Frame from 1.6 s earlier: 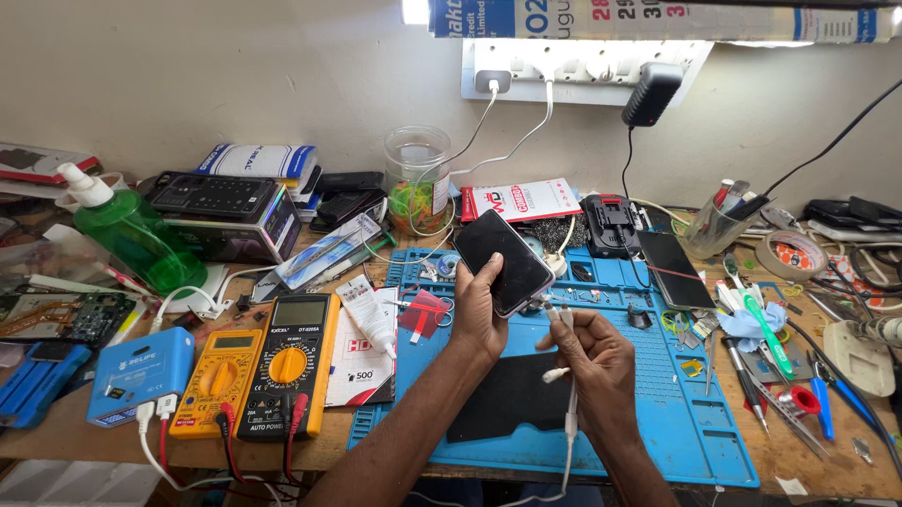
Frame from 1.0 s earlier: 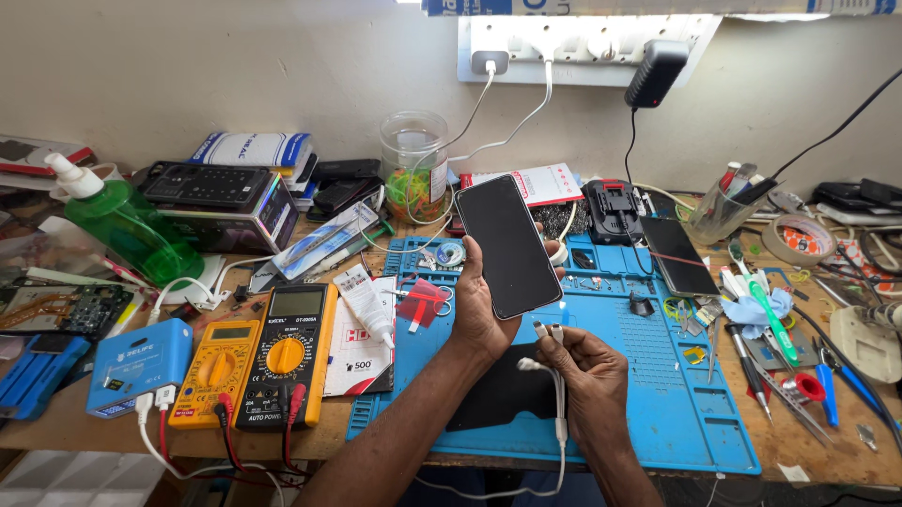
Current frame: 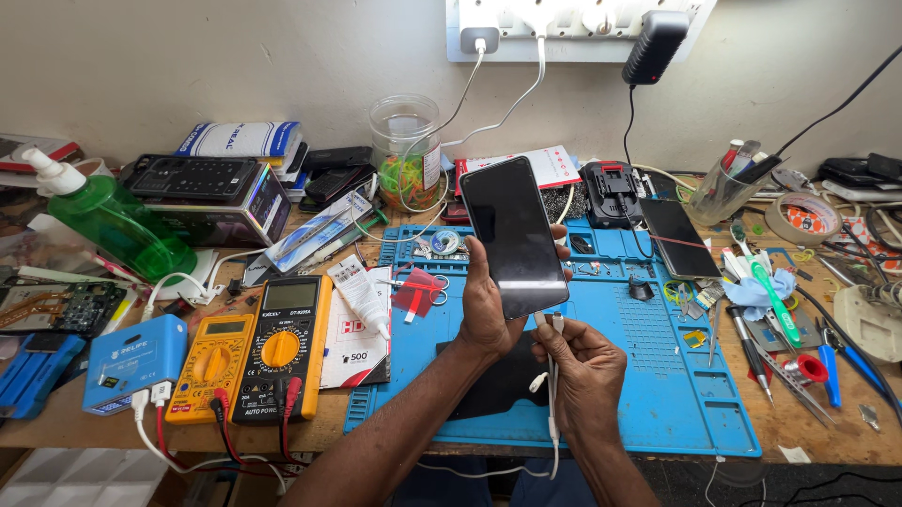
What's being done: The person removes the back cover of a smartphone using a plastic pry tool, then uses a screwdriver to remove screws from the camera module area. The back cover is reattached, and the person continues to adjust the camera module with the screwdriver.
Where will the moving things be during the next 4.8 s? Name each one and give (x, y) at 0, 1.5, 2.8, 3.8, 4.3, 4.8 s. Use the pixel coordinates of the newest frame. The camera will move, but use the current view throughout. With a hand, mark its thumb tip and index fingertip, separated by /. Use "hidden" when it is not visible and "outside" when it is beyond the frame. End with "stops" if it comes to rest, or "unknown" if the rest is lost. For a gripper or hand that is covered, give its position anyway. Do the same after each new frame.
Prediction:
smartphone with pink-blue back: (513, 237) (531, 247) (530, 244) (461, 195) (545, 262) (542, 272)
white multi-head charging cable: (552, 401) (543, 401) (543, 403) (536, 391) (528, 395) (528, 395)
left hand: (463, 237)/(556, 230) (480, 239)/(562, 225) (479, 233)/(561, 224) (419, 204)/(479, 176) (509, 249)/(568, 240) (505, 247)/(565, 249)
right hand: (545, 331)/(543, 323) (541, 339)/(523, 344) (541, 337)/(527, 343) (531, 344)/(536, 322) (830, 390)/(828, 376) (851, 379)/(850, 359)

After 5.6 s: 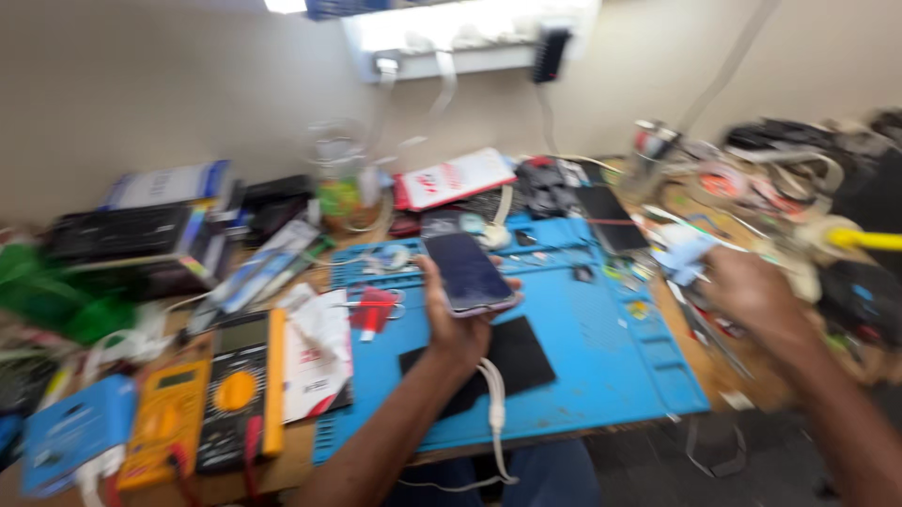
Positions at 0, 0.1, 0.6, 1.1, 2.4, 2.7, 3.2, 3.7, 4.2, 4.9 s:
smartphone with pink-blue back: (467, 272) (458, 272) (437, 271) (438, 251) (392, 226) (412, 237) (503, 340) (368, 360) (480, 336) (485, 351)
white multi-head charging cable: (495, 393) (495, 393) (495, 393) (495, 393) (466, 408) (441, 422) stops
silver tweezers: hidden hidden (744, 227) (569, 272) (558, 319) stops
light blue cloth: (682, 251) (658, 265) stops
left hand: (415, 260)/(479, 250) (402, 262)/(470, 253) (377, 262)/(458, 252) (408, 248)/(445, 229) (388, 221)/(352, 200) (416, 236)/(395, 197) (495, 317)/(510, 300) (357, 357)/(356, 327) (473, 350)/(484, 320) (478, 360)/(471, 345)
right hand: (708, 287)/(701, 262) (720, 295)/(718, 269) (701, 293)/(711, 268) (557, 305)/(564, 332) (462, 383)/(451, 348) (462, 348)/(453, 328) (624, 298)/(623, 286) (630, 289)/(643, 290) (573, 335)/(573, 325) (562, 325)/(554, 311)

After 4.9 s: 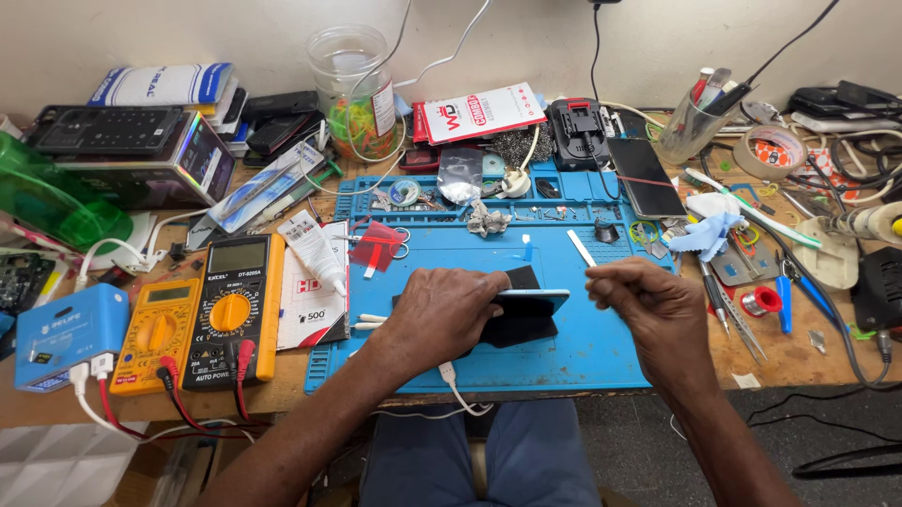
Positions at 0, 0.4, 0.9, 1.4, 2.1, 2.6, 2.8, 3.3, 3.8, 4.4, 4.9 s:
smartphone with pink-blue back: (507, 301) (502, 299) (499, 297) (498, 299) (499, 301) (509, 304) (511, 298) (546, 295) (544, 297) (549, 310) (556, 312)
SIM ejector pin: (588, 276) (530, 279) (523, 281) (520, 285) (520, 293) (569, 295) (569, 303) stops
left hand: (499, 309)/(494, 294) (497, 307)/(494, 291) (496, 310)/(498, 289) (495, 310)/(495, 292) (499, 312)/(496, 293) (501, 310)/(500, 290) (500, 307)/(502, 284) (503, 245)/(515, 242) (514, 251)/(515, 263) (514, 262)/(508, 270) (519, 253)/(515, 268)
right hand: (595, 284)/(589, 269) (541, 284)/(538, 273) (538, 287)/(536, 274) (534, 292)/(530, 280) (533, 292)/(531, 287) (582, 292)/(577, 283) (583, 302)/(580, 279) (572, 286)/(563, 265) (565, 286)/(559, 266) (563, 292)/(561, 271) (576, 291)/(569, 272)

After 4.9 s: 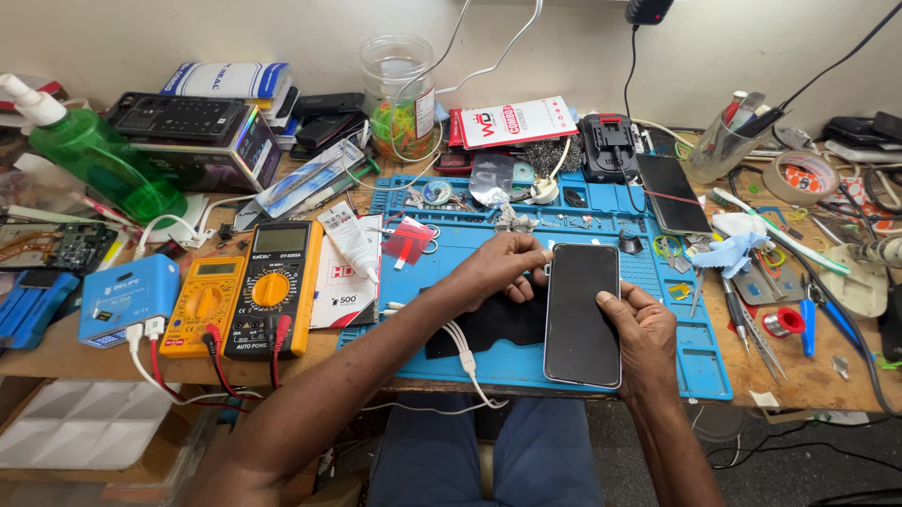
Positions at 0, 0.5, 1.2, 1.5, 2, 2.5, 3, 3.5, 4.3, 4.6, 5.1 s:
smartphone with pink-blue back: (582, 315) (584, 314) (613, 314) (617, 309) (627, 294) (543, 317) (515, 307) (496, 279) (507, 287) (507, 287) (511, 276)
white multi-head charging cable: (461, 345) (461, 345) (461, 345) (461, 345) (351, 379) hidden hidden hidden hidden hidden hidden
SIM card tray: (547, 259) (542, 268) (483, 240) (471, 239) stops
left hand: (548, 256)/(543, 270) (540, 258)/(547, 261) (477, 231)/(478, 230) (485, 272)/(486, 254) (396, 454)/(422, 447) (428, 418)/(415, 343) (464, 268)/(535, 252) (461, 254)/(514, 242) (481, 263)/(475, 223) (483, 264)/(476, 224) (498, 264)/(474, 221)
right hand: (603, 296)/(597, 277) (604, 294)/(595, 279) (637, 298)/(629, 281) (646, 297)/(641, 279) (644, 291)/(638, 275) (575, 331)/(600, 299) (592, 356)/(572, 335) (531, 370)/(535, 338) (533, 370)/(537, 341) (536, 370)/(537, 344) (556, 346)/(550, 319)

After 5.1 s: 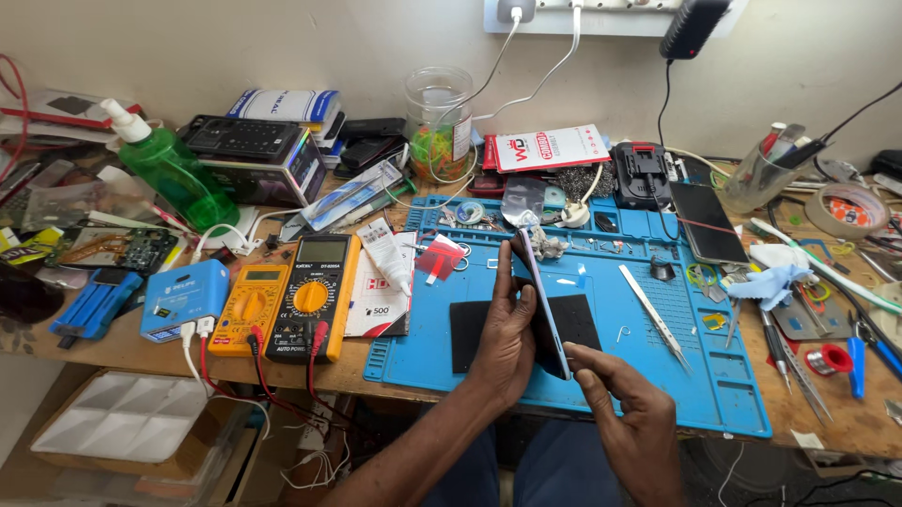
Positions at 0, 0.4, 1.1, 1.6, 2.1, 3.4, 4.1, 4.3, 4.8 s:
smartphone with pink-blue back: (540, 303) (552, 309) (495, 296) (485, 299) (492, 303) (496, 309) (501, 305) (506, 304) (510, 303)
blue plastic pry pick: hidden hidden hidden hidden hidden hidden (691, 242) (700, 242) (573, 348)
phone screen with red rubber band: (708, 224) (708, 224) (708, 224) (708, 224) (723, 217) (703, 209) (670, 219) stops
left hand: (528, 290)/(506, 248) (545, 294)/(511, 258) (477, 282)/(489, 269) (469, 286)/(471, 267) (474, 287)/(475, 265) (479, 292)/(476, 271) (485, 287)/(479, 263) (495, 291)/(484, 266) (506, 296)/(478, 272)
right hand: (581, 374)/(576, 348) (595, 362)/(593, 334) (776, 315)/(777, 299) (733, 249)/(733, 239) (725, 270)/(741, 244) (686, 242)/(689, 234) (703, 249)/(709, 235) (699, 253)/(704, 241) (572, 354)/(576, 339)

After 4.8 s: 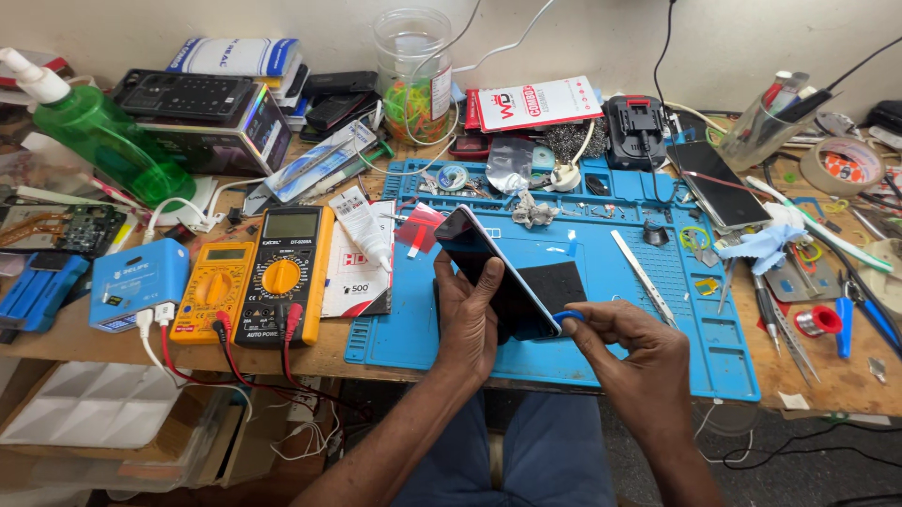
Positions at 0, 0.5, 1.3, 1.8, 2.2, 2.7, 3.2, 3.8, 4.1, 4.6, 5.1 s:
smartphone with pink-blue back: (499, 272) (497, 270) (493, 268) (491, 267) (482, 268) (478, 274) (477, 276) (497, 269) (499, 278) (559, 279) (571, 281)
blue plastic pry pick: (568, 317) (570, 314) (557, 311) (551, 307) (533, 286) (515, 274) (516, 278) (571, 319) (573, 331) (659, 308) (636, 292)
left hand: (495, 265)/(463, 238) (500, 263)/(462, 236) (505, 260)/(467, 238) (504, 262)/(467, 237) (501, 263)/(466, 240) (498, 271)/(465, 247) (498, 270)/(465, 248) (508, 263)/(471, 242) (504, 262)/(467, 236) (601, 318)/(536, 237) (604, 318)/(550, 247)
right hand: (568, 324)/(572, 307) (568, 323)/(571, 307) (558, 320)/(564, 299) (551, 316)/(557, 300) (536, 300)/(543, 281) (517, 285)/(522, 268) (519, 288)/(526, 266) (571, 330)/(577, 312) (566, 337)/(573, 321) (657, 318)/(670, 295) (637, 309)/(648, 281)

